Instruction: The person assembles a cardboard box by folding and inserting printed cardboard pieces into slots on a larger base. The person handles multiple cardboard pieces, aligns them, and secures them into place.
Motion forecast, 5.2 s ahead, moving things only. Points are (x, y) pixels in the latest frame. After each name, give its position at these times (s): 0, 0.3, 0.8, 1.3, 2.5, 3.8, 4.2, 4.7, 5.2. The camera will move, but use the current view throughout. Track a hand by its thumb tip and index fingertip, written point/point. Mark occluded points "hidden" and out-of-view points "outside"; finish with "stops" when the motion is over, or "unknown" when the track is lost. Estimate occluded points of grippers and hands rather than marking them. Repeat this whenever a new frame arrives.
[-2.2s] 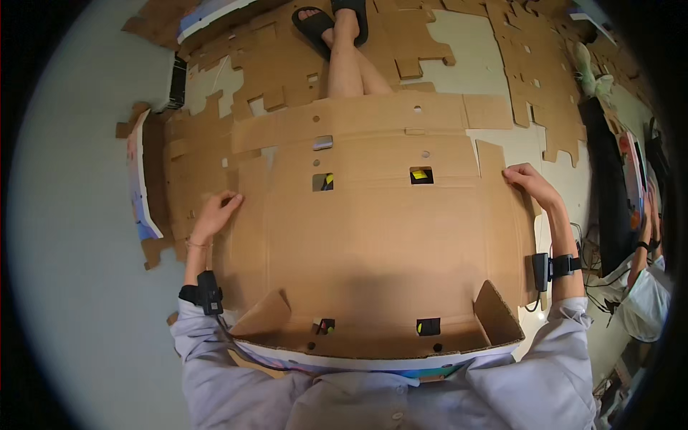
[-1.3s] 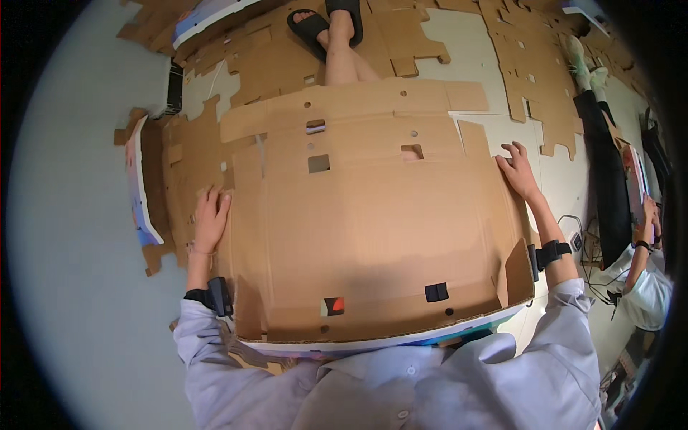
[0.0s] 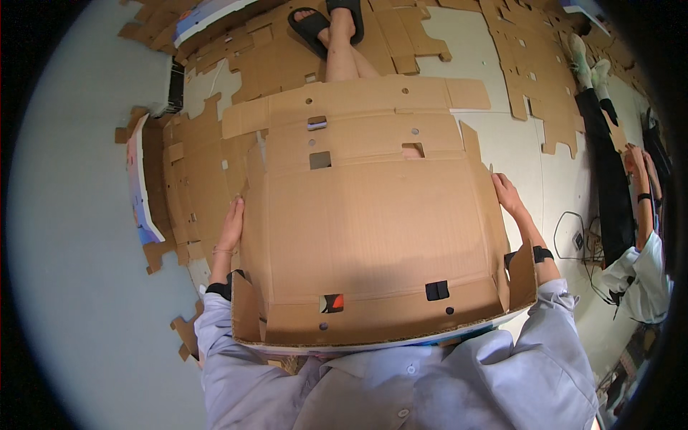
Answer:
printed cardboard box blank: (373, 219) (371, 221) (377, 217) (371, 212) (385, 194) (393, 194) (394, 193) (397, 193) (399, 186)
left hand: (240, 200)/(240, 198) (223, 200)/(223, 196) (167, 215)/(180, 196) (179, 198)/(182, 189) (223, 174)/(230, 158) (257, 179)/(252, 151) (279, 166)/(271, 131) (284, 159)/(277, 125) (285, 157)/(278, 125)
right hand: (493, 175)/(494, 174) (498, 176)/(501, 178) (572, 141)/(557, 145) (497, 156)/(499, 143) (528, 145)/(519, 128) (533, 148)/(522, 138) (527, 150)/(527, 132) (534, 152)/(530, 135) unknown

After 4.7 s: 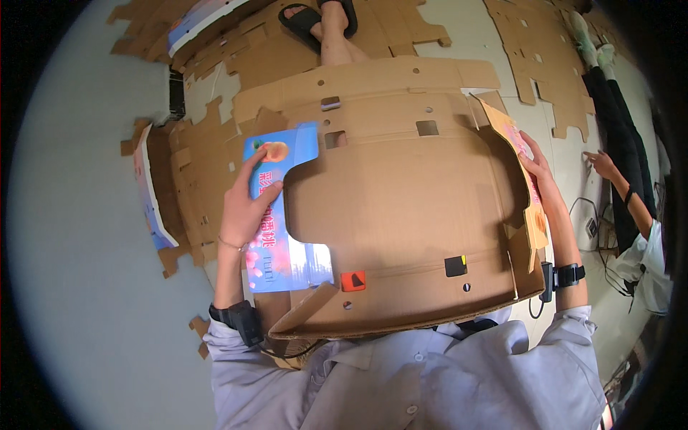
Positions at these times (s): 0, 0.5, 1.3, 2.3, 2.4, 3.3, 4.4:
printed cardboard box blank: (389, 198) (391, 196) (395, 200) (397, 205) (394, 199) (372, 80) (549, 36)
left hand: (280, 186)/(268, 151) (281, 184)/(269, 151) (265, 194)/(254, 170) (294, 204)/(278, 180) (274, 211)/(276, 195) (271, 170)/(279, 148) (282, 257)/(282, 249)

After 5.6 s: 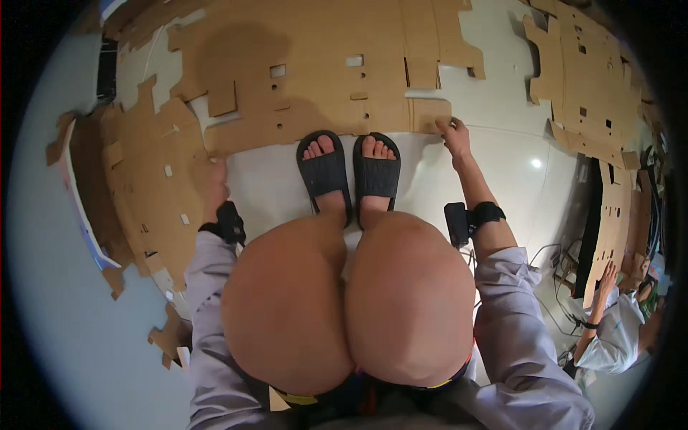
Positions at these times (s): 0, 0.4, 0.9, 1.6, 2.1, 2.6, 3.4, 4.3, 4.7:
stack of flat cardboard box blanks: (317, 48) (307, 45) (296, 13) outside outside (317, 226) (322, 146) (281, 88) (266, 124)
printed cardboard box blank: hidden hidden hidden hidden hidden hidden (326, 138) (281, 80) (261, 116)
left hand: (256, 168)/(243, 165) (224, 158)/(227, 161) (129, 95)/(122, 100) (107, 415)/(91, 404) (173, 425)/(145, 418) (176, 330)/(148, 313) (138, 321)/(110, 310) (190, 257)/(172, 229) (178, 277)/(180, 260)
right hand: (434, 121)/(447, 119) (420, 117)/(431, 113) (513, 28)/(507, 33) (600, 392)/(609, 356) (564, 364)/(570, 339) (538, 295)/(544, 265) (553, 244)/(563, 226) (524, 232)/(526, 217) (531, 212)/(531, 195)

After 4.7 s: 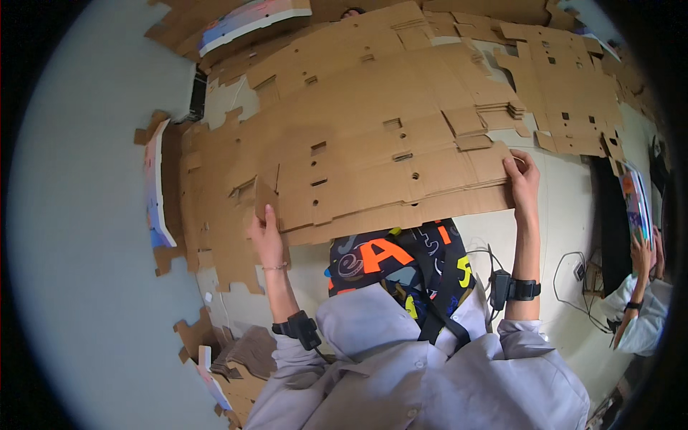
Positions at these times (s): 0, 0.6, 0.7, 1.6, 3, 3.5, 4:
stack of flat cardboard box blanks: (349, 107) (354, 113) (360, 117) (367, 122) stops
printed cardboard box blank: (349, 99) (346, 91) (354, 98) (359, 92) (363, 90) stops
left hand: (266, 205)/(268, 201) (239, 227)/(252, 224) (270, 222)/(276, 223) (358, 219)/(333, 186) (359, 211)/(344, 176) stops
right hand: (507, 156)/(509, 151) (536, 152)/(536, 145) (529, 159)/(528, 156) (426, 193)/(437, 159) unknown

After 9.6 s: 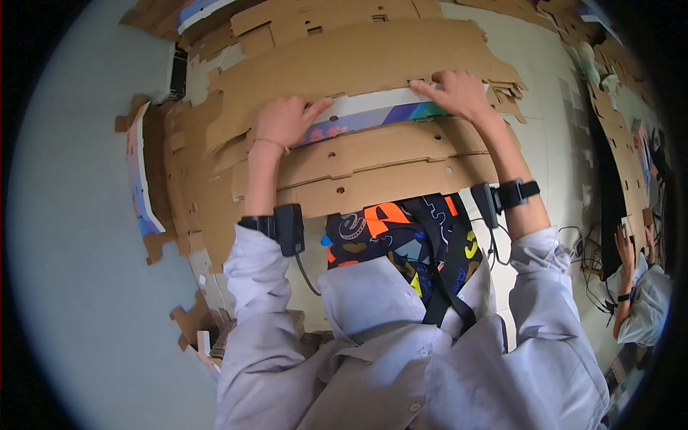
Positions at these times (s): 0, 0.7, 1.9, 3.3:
printed cardboard box blank: (357, 57) (360, 57) (406, 167) (401, 162)
left hand: (329, 105)/(307, 116) (327, 97)/(311, 108) (385, 336)/(348, 322) (364, 334)/(350, 302)
right hand: (415, 87)/(440, 91) (411, 68)/(429, 85) (432, 103)/(441, 92) (426, 108)/(444, 85)

